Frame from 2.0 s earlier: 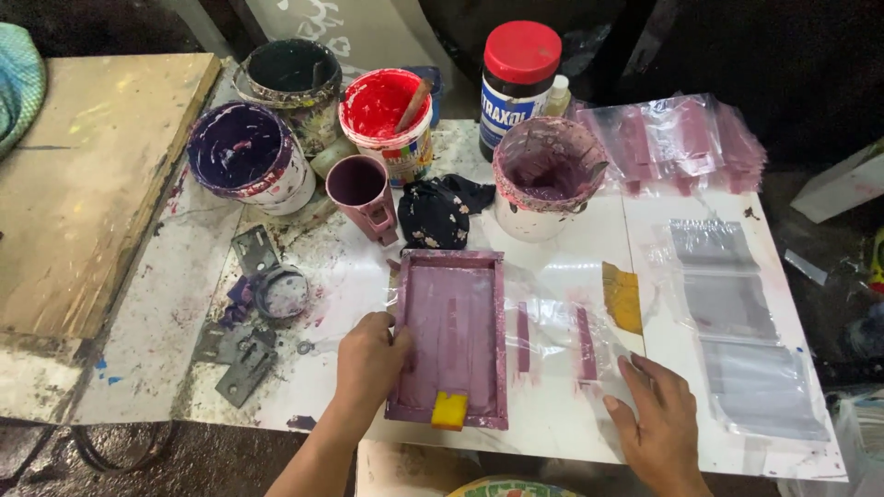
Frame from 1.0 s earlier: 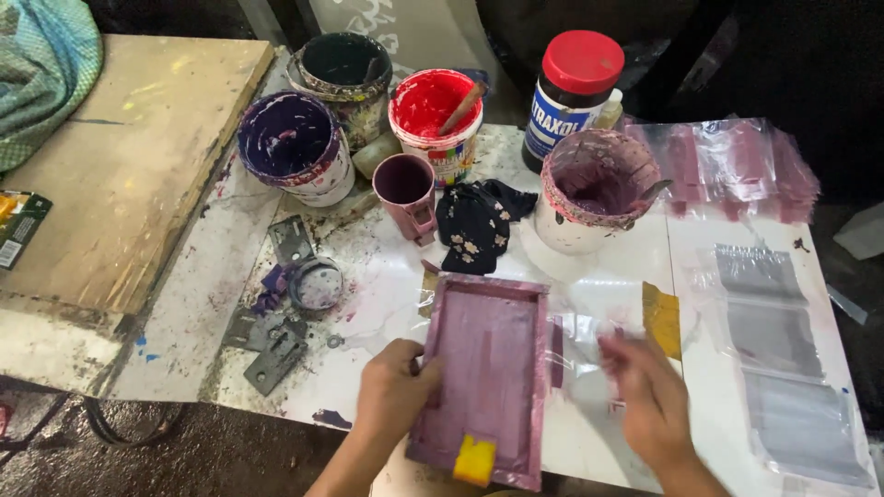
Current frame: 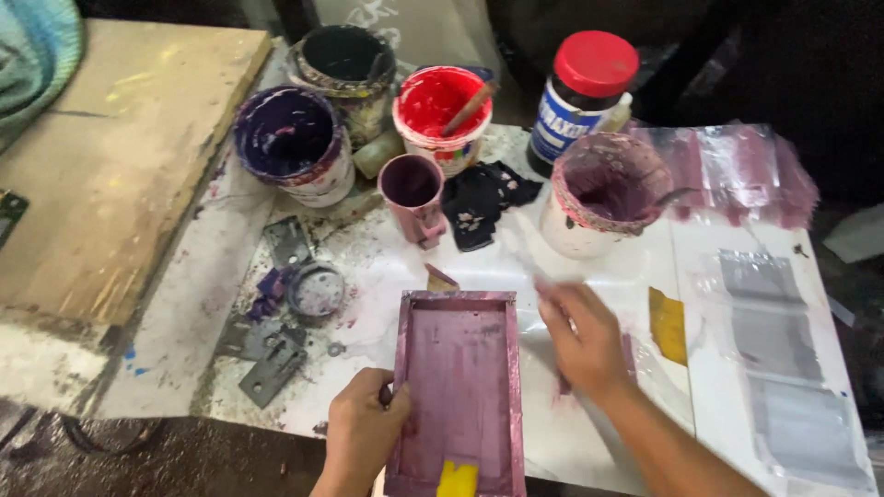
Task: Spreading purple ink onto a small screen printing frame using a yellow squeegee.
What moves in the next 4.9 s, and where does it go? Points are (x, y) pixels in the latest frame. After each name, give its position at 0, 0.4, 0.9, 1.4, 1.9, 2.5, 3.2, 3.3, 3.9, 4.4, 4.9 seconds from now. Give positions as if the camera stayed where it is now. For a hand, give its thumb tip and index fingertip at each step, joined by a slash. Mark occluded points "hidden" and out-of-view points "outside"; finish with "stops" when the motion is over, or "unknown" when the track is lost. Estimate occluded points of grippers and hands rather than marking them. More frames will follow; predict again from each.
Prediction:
purple screen printing frame: (457, 396) (492, 374) (499, 362) (501, 362) (504, 360) stops
clear plastic sheet: (544, 320) (589, 360) stops
left hand: (403, 392)/(398, 395) (442, 363)/(437, 366) (450, 354)/(446, 356) (452, 354)/(443, 356) (456, 348)/(450, 351) (455, 346)/(447, 355) (455, 346)/(444, 357) (455, 346)/(446, 356) (455, 346)/(445, 356) (456, 345)/(445, 355) (456, 345)/(449, 348)
right hand: (545, 304)/(537, 285) (569, 468)/(559, 447) (568, 460)/(562, 433) (567, 458)/(561, 432) (568, 457)/(561, 430) (565, 457)/(560, 428) stops

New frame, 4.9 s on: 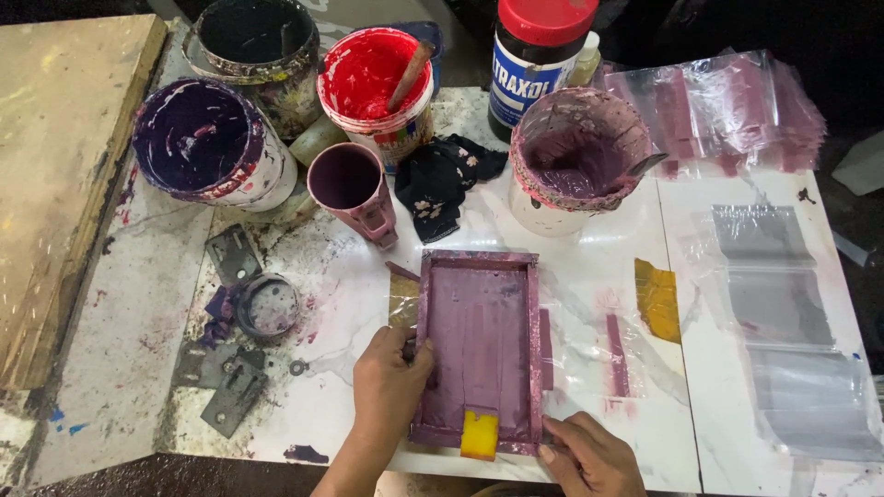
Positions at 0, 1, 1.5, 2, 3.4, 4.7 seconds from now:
yellow squeegee: (479, 433) (479, 433) (479, 433) (479, 433) (470, 438) (482, 307)
left hand: (424, 346)/(418, 350) (424, 347)/(414, 352) (418, 353)/(410, 356) (375, 377)/(380, 353) (445, 429)/(422, 362) (468, 448)/(427, 368)
right hand: (541, 450)/(541, 420) (541, 448)/(542, 412) (532, 444)/(530, 410) (540, 439)/(540, 405) (471, 469)/(477, 426) (489, 306)/(482, 301)

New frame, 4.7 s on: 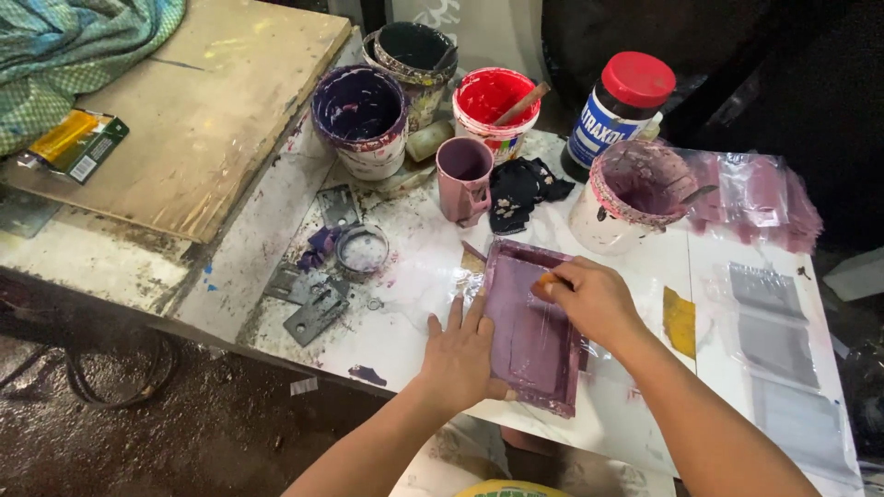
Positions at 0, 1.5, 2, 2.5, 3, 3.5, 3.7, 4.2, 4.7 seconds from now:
yellow squeegee: (546, 284) (520, 254) (511, 342) (544, 382) (538, 260) (539, 270) (540, 275) (538, 267) (532, 267)
right hand: (553, 284)/(544, 282) (522, 254)/(525, 254) (515, 347)/(522, 351) (548, 379)/(559, 383) (540, 263)/(543, 260) (540, 272)/(544, 271) (538, 278)/(543, 276) (542, 271)/(541, 267) (538, 269)/(541, 272)

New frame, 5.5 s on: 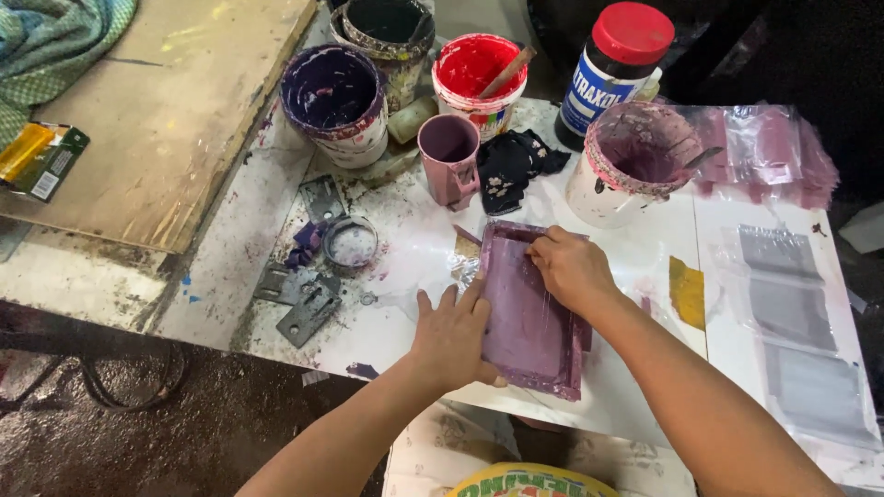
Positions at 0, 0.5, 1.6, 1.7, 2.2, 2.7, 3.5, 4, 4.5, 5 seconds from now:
yellow squeegee: (532, 251) (524, 340) (536, 272) (528, 248) (515, 362) (547, 253) (537, 294) (529, 249) (522, 301) (518, 252)
left hand: (504, 381)/(482, 315) (503, 384)/(482, 312) (498, 387)/(484, 303) (497, 386)/(482, 304) (492, 384)/(482, 303) (509, 382)/(485, 302) (510, 383)/(489, 301) (519, 383)/(485, 300) (514, 383)/(485, 301) (523, 381)/(484, 301)
right hand: (534, 257)/(537, 258) (545, 354)/(529, 349) (540, 273)/(541, 271) (532, 252)/(532, 248) (524, 370)/(519, 366) (547, 257)/(548, 254) (544, 296)/(544, 292) (532, 254)/(532, 252) (529, 303)/(532, 306) (521, 257)/(522, 251)

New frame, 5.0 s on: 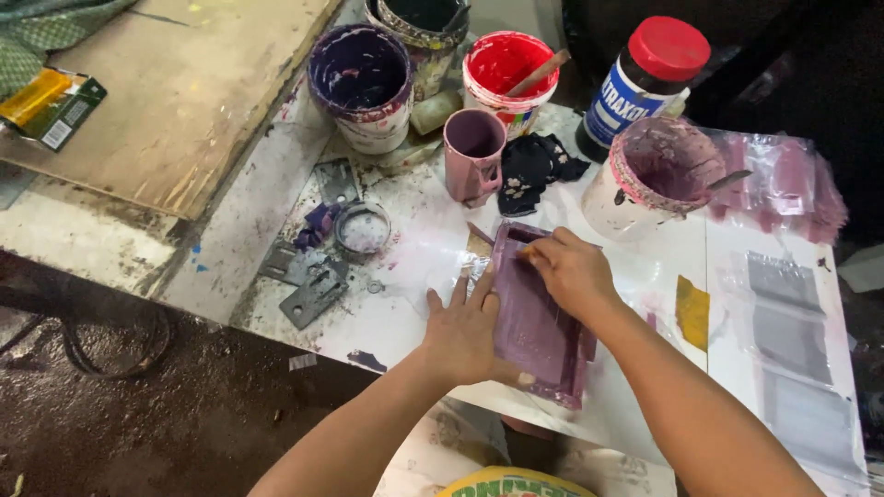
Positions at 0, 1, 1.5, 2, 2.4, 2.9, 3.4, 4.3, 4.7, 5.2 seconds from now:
yellow squeegee: (529, 254) (548, 281) (535, 292) (556, 262) (543, 256) (559, 252) (533, 354) (518, 348) (523, 348) (541, 269)
left hand: (527, 382)/(493, 299) (516, 386)/(493, 300) (514, 380)/(493, 299) (512, 382)/(492, 302) stops
right hand: (532, 259)/(532, 253) (555, 286)/(552, 280) (540, 298)/(546, 304) (559, 266)/(560, 263) (543, 258)/(546, 254) (561, 256)/(563, 252) (537, 359)/(532, 350) (527, 354)/(528, 355) (528, 354)/(528, 349) (541, 271)/(543, 272)

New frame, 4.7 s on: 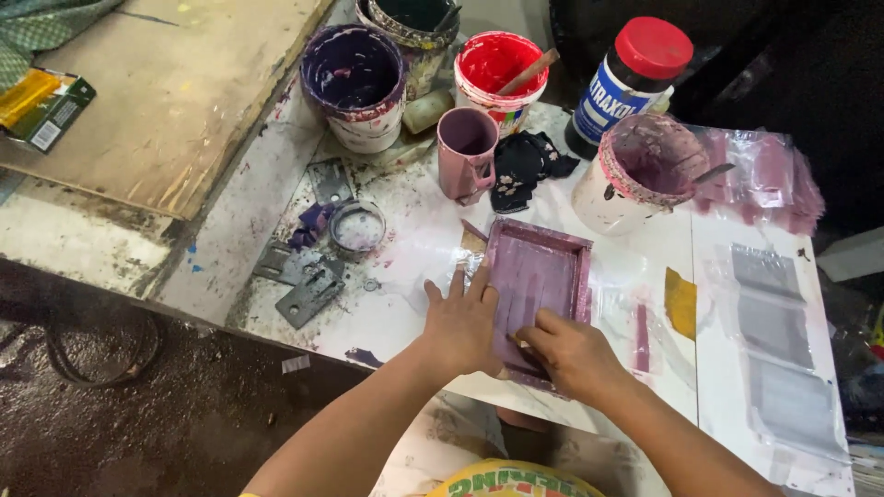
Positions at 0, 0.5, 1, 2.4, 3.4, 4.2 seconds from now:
yellow squeegee: (521, 341) (536, 263) (541, 256) (529, 318) (540, 258) (541, 249)
right hand: (525, 346)/(526, 342) (536, 265)/(538, 266) (542, 261)/(543, 257) (537, 331)/(538, 332) (541, 261)/(543, 258) (543, 253)/(545, 252)

